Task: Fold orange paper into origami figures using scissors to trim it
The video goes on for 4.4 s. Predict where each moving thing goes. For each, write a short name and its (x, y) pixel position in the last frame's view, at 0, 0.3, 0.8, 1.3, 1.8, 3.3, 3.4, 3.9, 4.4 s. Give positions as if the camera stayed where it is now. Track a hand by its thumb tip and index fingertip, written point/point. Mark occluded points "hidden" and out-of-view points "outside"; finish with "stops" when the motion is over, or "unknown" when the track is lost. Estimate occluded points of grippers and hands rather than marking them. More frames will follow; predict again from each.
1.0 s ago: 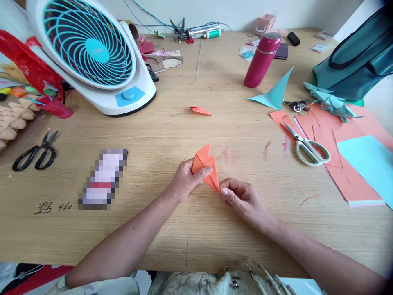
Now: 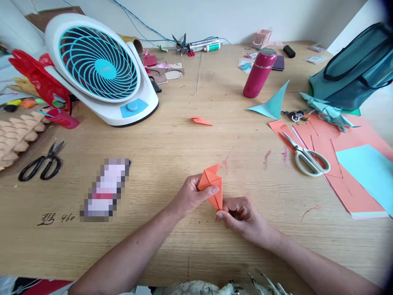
orange origami paper: (212, 184) (214, 185) (216, 187) (213, 186) (219, 218) (218, 207) (219, 207) stops
left hand: (219, 188)/(207, 193) (222, 191)/(210, 195) (225, 191)/(216, 197) (221, 186)/(210, 193) (231, 218)/(234, 208) (215, 212)/(220, 210) stops
right hand: (214, 216)/(234, 225) (215, 212)/(229, 224) (215, 207)/(219, 223) (223, 205)/(228, 224) (232, 217)/(225, 214) (231, 206)/(224, 211) (230, 206)/(226, 212) (237, 222)/(226, 218) (233, 219)/(226, 217)

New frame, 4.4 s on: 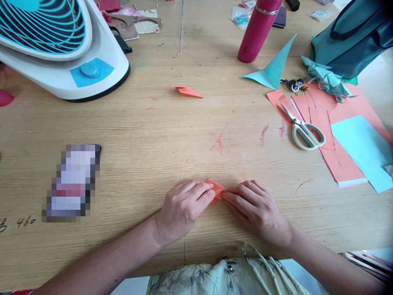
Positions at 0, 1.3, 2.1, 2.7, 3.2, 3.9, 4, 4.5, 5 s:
right hand: (229, 201)/(222, 199) (226, 191)/(227, 197) (228, 189)/(229, 194) (228, 188)/(229, 192) (228, 188)/(230, 191) (230, 185)/(229, 189) (232, 188)/(226, 190) (232, 198)/(217, 192) (235, 197)/(223, 190)

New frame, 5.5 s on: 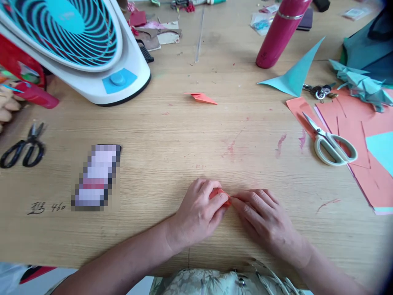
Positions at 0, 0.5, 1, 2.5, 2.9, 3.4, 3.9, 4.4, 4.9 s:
orange origami paper: (222, 197) (226, 199) (237, 189) (232, 193) (234, 188) (228, 186) (221, 187) (228, 179) (233, 182)
left hand: (222, 202)/(226, 202) (225, 196)/(223, 199) (232, 184)/(230, 190) (226, 179)/(223, 187) (236, 190)/(232, 190) (233, 187)/(223, 189) (222, 184)/(221, 187) (220, 182)/(230, 163) (219, 181)/(223, 187)
right hand: (240, 208)/(228, 201) (245, 201)/(236, 190) (230, 204)/(229, 182) (230, 198)/(225, 199) (230, 194)/(230, 167) (228, 199)/(223, 204) (236, 213)/(220, 195) (232, 196)/(231, 177) (230, 193)/(229, 178)

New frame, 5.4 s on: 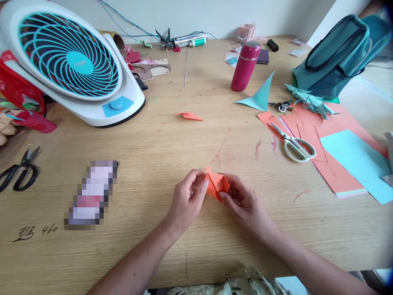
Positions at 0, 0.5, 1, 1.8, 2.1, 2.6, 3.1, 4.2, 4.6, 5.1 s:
orange origami paper: (216, 184) (216, 189) (218, 194) (216, 194) (214, 190) (215, 195) (218, 193) (225, 195) (224, 193) (224, 191)
left hand: (209, 181)/(209, 180) (208, 183)/(205, 159) (208, 186)/(218, 185) (207, 187)/(214, 187) (199, 179)/(205, 179) (206, 185)/(215, 184) (210, 182)/(214, 183) (220, 184)/(224, 183) (219, 181)/(223, 183) (217, 185)/(222, 179)
right hand: (221, 193)/(218, 178) (224, 183)/(218, 175) (224, 190)/(217, 180) (223, 211)/(217, 174) (222, 204)/(219, 173) (221, 197)/(217, 178) (228, 204)/(223, 189) (233, 200)/(230, 191) (232, 199)/(229, 192) (233, 197)/(229, 192)

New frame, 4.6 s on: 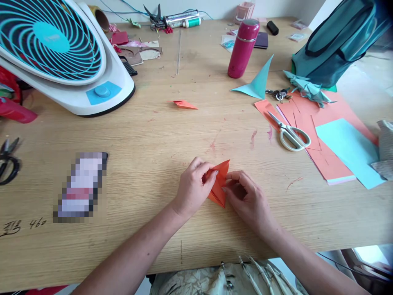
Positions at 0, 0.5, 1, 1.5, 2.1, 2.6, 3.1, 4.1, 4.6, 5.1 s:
orange origami paper: (219, 183) (218, 180) (216, 184) (218, 179) (218, 179) (220, 177) (219, 179) (216, 168) stops
left hand: (214, 171)/(217, 173) (211, 174)/(216, 169) (210, 173)/(213, 175) (219, 177)/(220, 176) (220, 179)/(221, 177) (218, 178)/(222, 174) (216, 178)/(227, 169) (215, 175)/(232, 166) (217, 174)/(229, 165) (215, 173)/(223, 170)
right hand: (226, 188)/(224, 181) (227, 186)/(223, 181) (225, 186)/(216, 183) (233, 182)/(229, 173) (234, 172)/(227, 177) (228, 172)/(223, 166) (228, 170)/(220, 166) (227, 167)/(223, 169) (227, 168)/(221, 168) (223, 171)/(219, 168)

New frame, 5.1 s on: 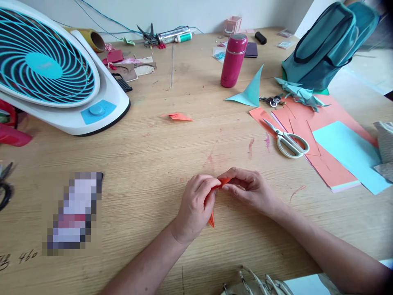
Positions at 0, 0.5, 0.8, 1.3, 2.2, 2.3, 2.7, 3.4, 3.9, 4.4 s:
orange origami paper: (217, 187) (217, 188) (214, 189) (211, 193) (210, 200) (211, 199) (211, 205) (213, 205) (212, 209) (212, 209)
left hand: (214, 189)/(223, 186) (214, 189)/(227, 181) (215, 188)/(223, 185) (216, 189)/(218, 183) (204, 193)/(214, 190) (204, 194)/(214, 192) (207, 194)/(214, 195) (207, 196)/(214, 199) (205, 200)/(216, 203) (208, 201)/(218, 207)
right hand: (223, 188)/(218, 184) (224, 185)/(216, 181) (224, 185)/(216, 183) (227, 181)/(220, 183) (224, 196)/(212, 188) (226, 198)/(213, 190) (219, 202)/(212, 201) (216, 206)/(212, 196) (218, 207)/(213, 206) (224, 209)/(213, 207)

